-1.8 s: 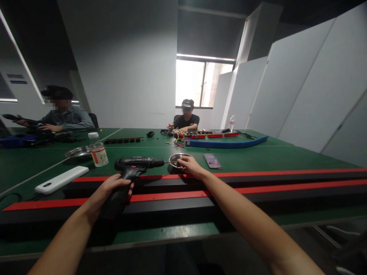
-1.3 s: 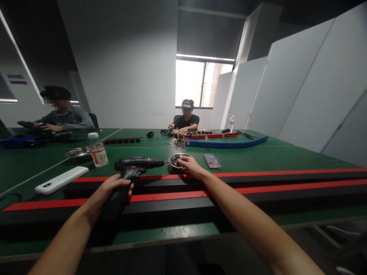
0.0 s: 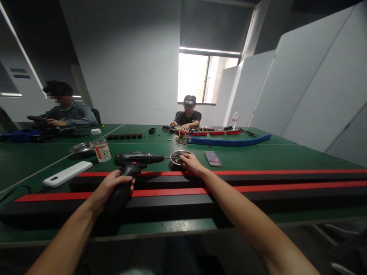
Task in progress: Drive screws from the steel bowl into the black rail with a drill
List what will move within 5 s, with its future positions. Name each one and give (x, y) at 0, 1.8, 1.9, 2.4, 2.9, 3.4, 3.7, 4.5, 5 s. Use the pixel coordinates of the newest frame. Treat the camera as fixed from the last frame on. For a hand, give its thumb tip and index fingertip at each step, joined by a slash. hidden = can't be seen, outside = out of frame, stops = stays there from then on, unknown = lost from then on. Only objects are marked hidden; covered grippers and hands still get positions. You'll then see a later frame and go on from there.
black cordless drill: (130, 167) (146, 151) (146, 151) (145, 151) (137, 160) (130, 168) (133, 170) stops
left hand: (135, 177)/(131, 175) (126, 157)/(122, 149) (127, 156)/(123, 148) (131, 163)/(128, 154) unknown
right hand: (178, 156)/(180, 161) (174, 162)/(175, 165) (171, 167)/(172, 168) (171, 195)/(167, 194) (198, 192)/(197, 192) (236, 187)/(235, 189) (239, 187)/(238, 188) (232, 184)/(231, 183) (236, 185)/(233, 184)

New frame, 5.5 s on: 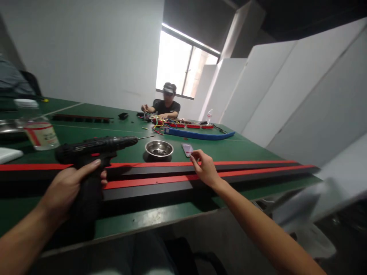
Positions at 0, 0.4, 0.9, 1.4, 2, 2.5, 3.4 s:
right hand: (192, 157)/(190, 157) (162, 149)/(159, 147) (154, 156)/(153, 154) (153, 149)/(155, 151) (155, 142)/(156, 143) stops

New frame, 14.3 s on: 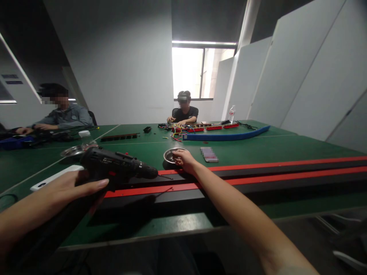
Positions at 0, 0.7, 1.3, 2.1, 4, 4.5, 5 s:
black cordless drill: (119, 168) (143, 152) (164, 144) (162, 144) (123, 168) stops
right hand: (171, 153)/(174, 155) (171, 154)/(173, 155) (170, 154)/(172, 155) (169, 155)/(172, 156) (176, 164)/(175, 163) unknown

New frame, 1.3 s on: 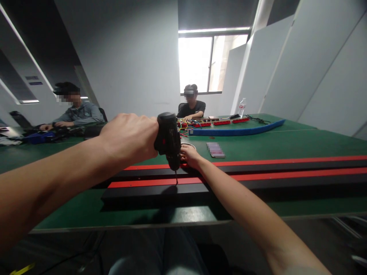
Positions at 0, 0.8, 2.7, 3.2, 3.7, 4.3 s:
black cordless drill: (168, 138) (166, 138) (130, 161) (131, 165) stops
left hand: (161, 141)/(153, 137) (155, 144)/(151, 137) (138, 163)/(138, 167) (136, 167)/(137, 170) stops
right hand: (175, 148)/(177, 149) (174, 150)/(176, 151) (181, 159)/(180, 158) unknown

